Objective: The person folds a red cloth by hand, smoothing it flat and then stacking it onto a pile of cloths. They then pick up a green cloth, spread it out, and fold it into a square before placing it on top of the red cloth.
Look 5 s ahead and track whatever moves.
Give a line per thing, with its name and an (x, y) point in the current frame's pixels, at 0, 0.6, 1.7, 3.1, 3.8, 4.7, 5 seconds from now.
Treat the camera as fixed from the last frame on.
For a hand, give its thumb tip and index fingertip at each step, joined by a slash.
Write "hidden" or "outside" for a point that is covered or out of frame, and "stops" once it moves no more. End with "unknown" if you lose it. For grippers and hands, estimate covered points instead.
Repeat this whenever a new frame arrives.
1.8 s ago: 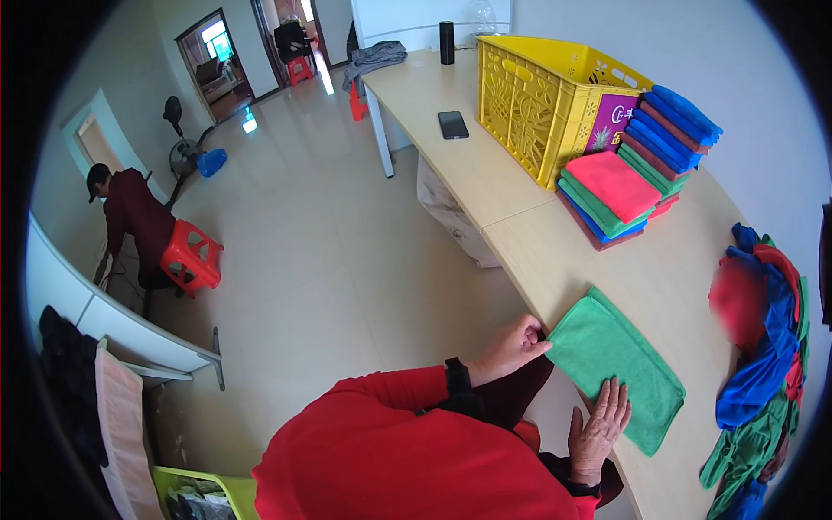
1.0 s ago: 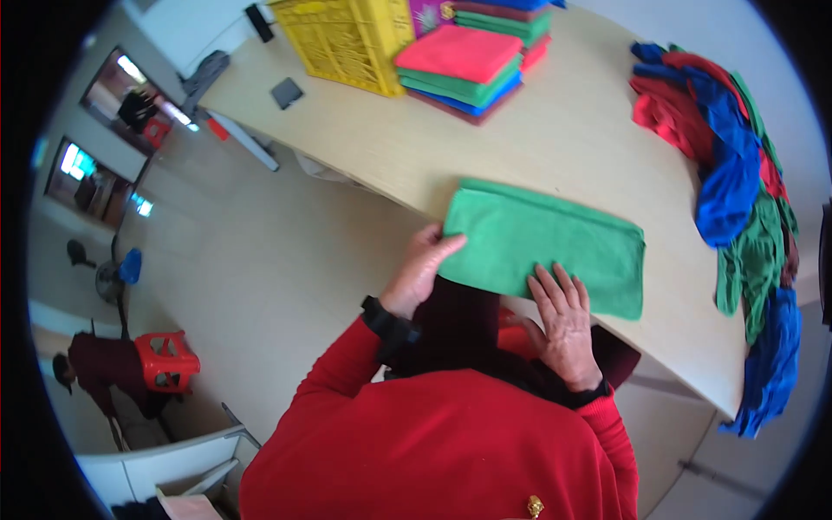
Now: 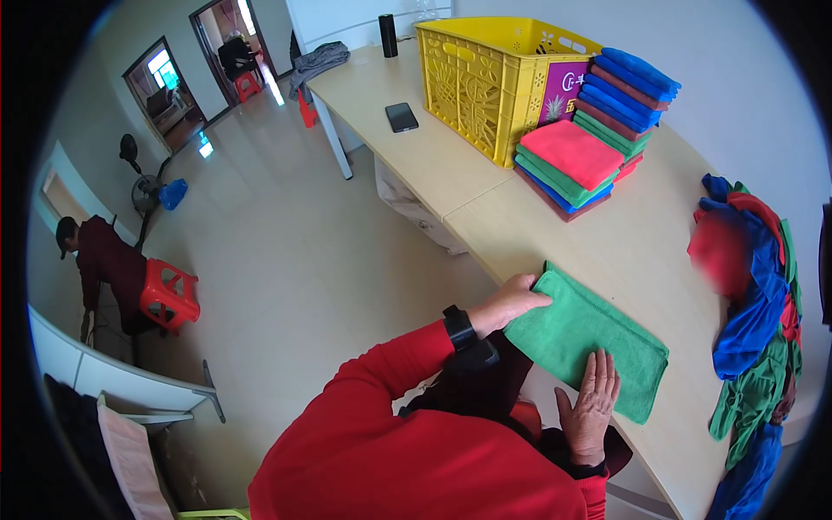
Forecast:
green cloth: (588, 339) (589, 345) (629, 371) (633, 374) (625, 368) (631, 374) (635, 369)
left hand: (551, 300)/(555, 294) (558, 289)/(566, 289) (656, 347)/(662, 317) (629, 329)/(641, 321) (651, 327)/(645, 322) (658, 337)/(653, 318) (609, 384)/(631, 352)
right hand: (563, 393)/(590, 355) (558, 377)/(603, 344) (545, 408)/(566, 387) (609, 370)/(640, 354) (605, 379)/(635, 360) (610, 380)/(638, 360) (616, 382)/(642, 361)

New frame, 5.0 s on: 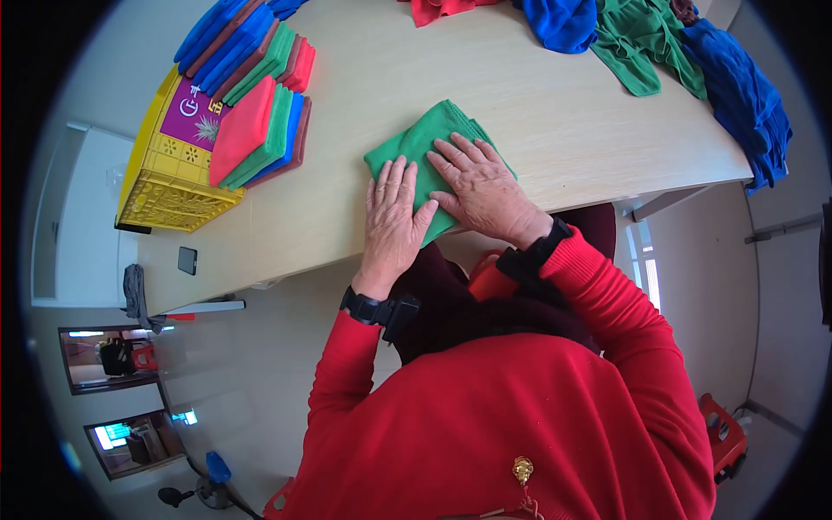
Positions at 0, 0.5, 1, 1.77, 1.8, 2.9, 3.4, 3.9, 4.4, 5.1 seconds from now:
green cloth: (435, 166) (447, 163) (437, 171) (445, 166) (446, 166) (442, 164) (441, 166) (449, 163) stops
left hand: (434, 204)/(414, 164) (446, 215)/(421, 175) (458, 229)/(438, 182) (431, 231)/(425, 194) (430, 230)/(424, 193) (422, 230)/(432, 191) (421, 233)/(429, 191) (446, 234)/(422, 199) (445, 240)/(435, 196) (445, 243)/(441, 202)
right hand: (436, 196)/(434, 154) (393, 185)/(396, 151) (435, 151)/(440, 118) (436, 232)/(427, 180) (438, 234)/(427, 182) (501, 175)/(473, 148) (517, 186)/(476, 153) (381, 238)/(380, 186) (436, 176)/(450, 133) unknown

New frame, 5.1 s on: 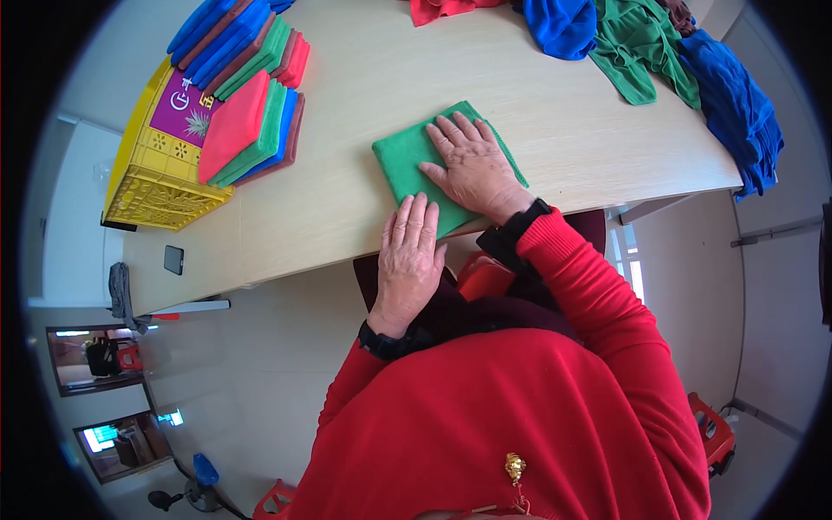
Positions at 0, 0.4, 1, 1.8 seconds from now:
green cloth: (446, 169) (432, 172) (417, 171) (423, 172)
left hand: (437, 246)/(434, 204) (423, 245)/(429, 210) (459, 232)/(453, 214) (460, 171)/(440, 140)

